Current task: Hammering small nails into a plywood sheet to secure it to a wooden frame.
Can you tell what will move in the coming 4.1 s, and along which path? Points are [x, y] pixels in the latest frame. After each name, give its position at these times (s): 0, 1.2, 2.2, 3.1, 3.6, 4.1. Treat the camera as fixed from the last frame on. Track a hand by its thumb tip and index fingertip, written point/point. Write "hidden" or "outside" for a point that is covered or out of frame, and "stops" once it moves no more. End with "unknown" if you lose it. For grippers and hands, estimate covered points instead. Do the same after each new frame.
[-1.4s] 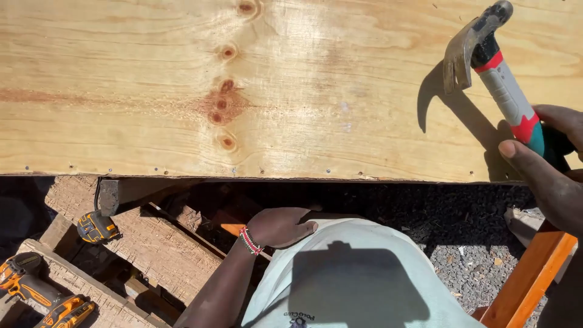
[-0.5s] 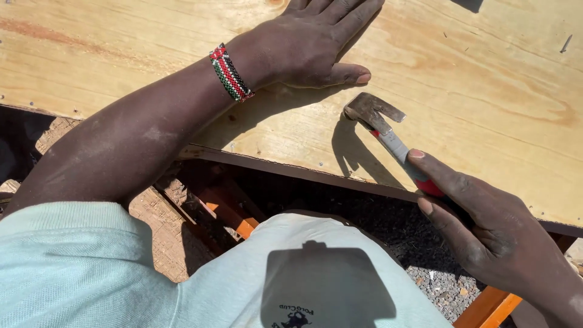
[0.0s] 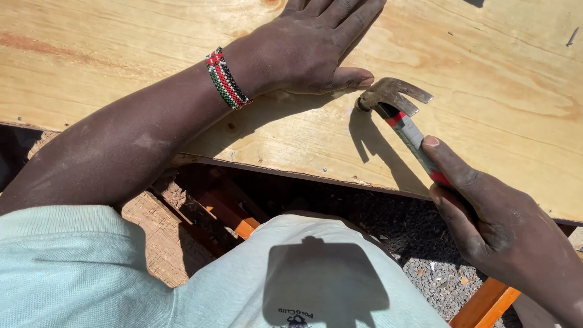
claw hammer with teal, red and grey handle: [419, 149] [397, 147] [401, 152] [399, 156] [402, 160] [401, 162]
left hand: [371, 79]/[381, 2] [369, 76]/[382, 3] [372, 21]/[361, 4] outside unknown
right hand: [442, 204]/[432, 142] [432, 204]/[414, 142] [423, 207]/[415, 149] [413, 209]/[413, 155] stops

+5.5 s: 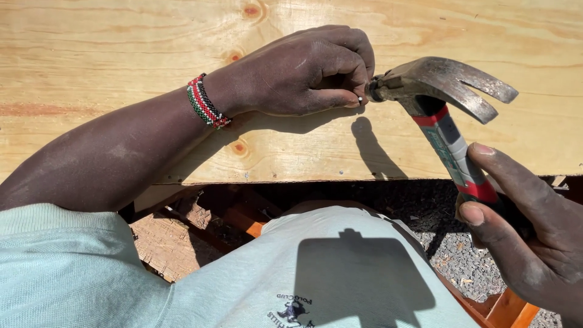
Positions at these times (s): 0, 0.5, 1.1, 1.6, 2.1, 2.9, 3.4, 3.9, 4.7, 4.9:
claw hammer with teal, red and grey handle: [460, 159] [473, 142] [480, 149] [466, 108] [455, 98] [468, 165] [512, 156] [430, 150] [496, 154] [420, 154]
small steel nail: [361, 100] [360, 103] [357, 105] [359, 104] [373, 97] [352, 97] [354, 97] [353, 100] stops
left hand: [365, 100]/[354, 99] [359, 100]/[354, 105] [360, 100]/[353, 103] [367, 98]/[359, 105] [378, 91]/[373, 94] [356, 94]/[352, 96] [355, 92]/[347, 96] [351, 94]/[341, 90] [349, 73]/[368, 84] [354, 69]/[369, 81]
right hand: [472, 211]/[482, 147] [487, 205]/[501, 128] [487, 212]/[503, 137] [467, 150]/[488, 87] [454, 134]/[471, 69] [480, 223]/[487, 154] [505, 208]/[538, 127] [454, 202]/[450, 147] [494, 213]/[528, 156] [430, 199]/[428, 148]

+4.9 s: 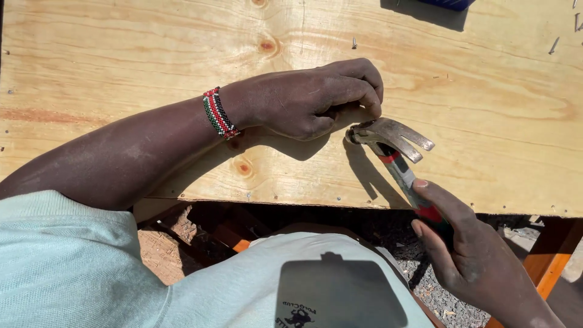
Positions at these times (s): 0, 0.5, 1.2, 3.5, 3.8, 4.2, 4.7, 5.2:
claw hammer with teal, red and grey handle: [413, 189] [512, 184] [423, 172] [457, 182] [463, 183] [473, 176] [423, 6] [502, 17]
left hand: [360, 111]/[373, 122] [324, 105]/[371, 110] [335, 77]/[360, 61] unknown
right hand: [421, 231]/[420, 183] [497, 231]/[538, 176] [445, 229]/[436, 167] [461, 220]/[467, 169] [470, 218]/[471, 165] [486, 217]/[475, 159] [445, 68]/outside [502, 64]/[510, 0]

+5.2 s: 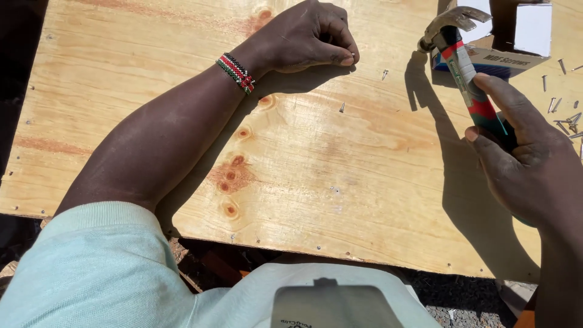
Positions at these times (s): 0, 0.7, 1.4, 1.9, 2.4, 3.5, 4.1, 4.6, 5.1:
claw hammer with teal, red and grey handle: [472, 91] [436, 78] [452, 74] [436, 93] [439, 87] [429, 88] [455, 48] [410, 84] [448, 59]
small steel nail: [353, 57] [357, 57] [353, 58] [355, 61] [356, 65] [345, 45] [344, 45] [343, 50] [341, 53]
left hand: [355, 60]/[355, 61] [355, 60]/[358, 59] [351, 61]/[354, 64] [354, 61]/[356, 63] [355, 66]/[357, 64] [346, 46]/[346, 49] [345, 51]/[341, 53] [344, 50]/[341, 52] [322, 35]/[344, 32]
right hand: [473, 132]/[479, 77] [440, 123]/[447, 63] [443, 129]/[459, 65] [431, 123]/[445, 70] [432, 116]/[448, 66] [430, 124]/[441, 72] [444, 113]/[458, 40] [424, 125]/[420, 68] [439, 101]/[459, 43]

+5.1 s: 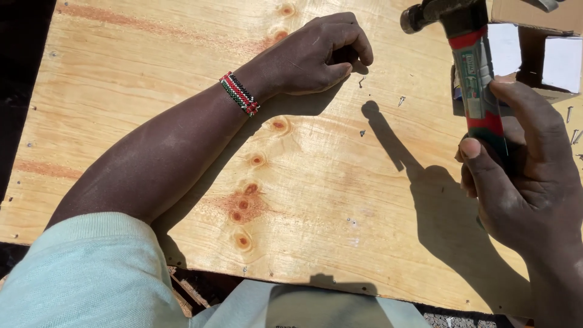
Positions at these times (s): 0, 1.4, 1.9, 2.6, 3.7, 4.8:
claw hammer with teal, red and grey handle: [480, 102] hidden [432, 72] [464, 161] [477, 172] [428, 121]
left hand: [342, 62]/[366, 61] [344, 64]/[377, 23] [359, 75]/[377, 51] [357, 70]/[372, 63] [361, 74]/[371, 58] [349, 65]/[376, 41]

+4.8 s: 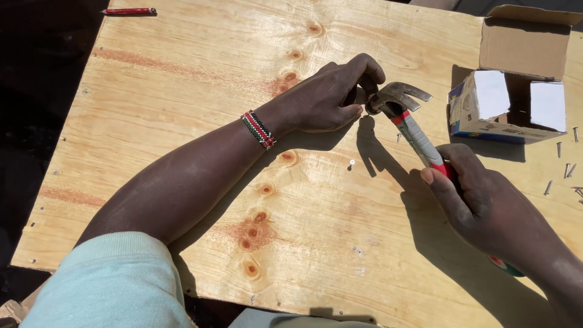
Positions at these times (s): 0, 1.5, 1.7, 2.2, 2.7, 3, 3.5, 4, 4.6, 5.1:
claw hammer with teal, red and grey handle: [428, 155] [444, 150] [428, 165] [463, 191] outside outside outside outside outside outside
small steel nail: hidden hidden hidden hidden hidden hidden hidden [545, 167] [580, 168] hidden
left hand: [353, 104]/[378, 84] [347, 93]/[373, 73] [349, 92]/[374, 73] [346, 97]/[376, 76] [433, 195]/[438, 176] [541, 218]/[527, 215] [564, 200]/outside [530, 165]/[532, 161] [556, 170]/[580, 158] [451, 84]/[466, 76]
right hand: [431, 174]/[436, 176] [437, 160]/[454, 182] [420, 167]/[442, 188] [451, 196]/[467, 223] outside outside outside outside outside outside

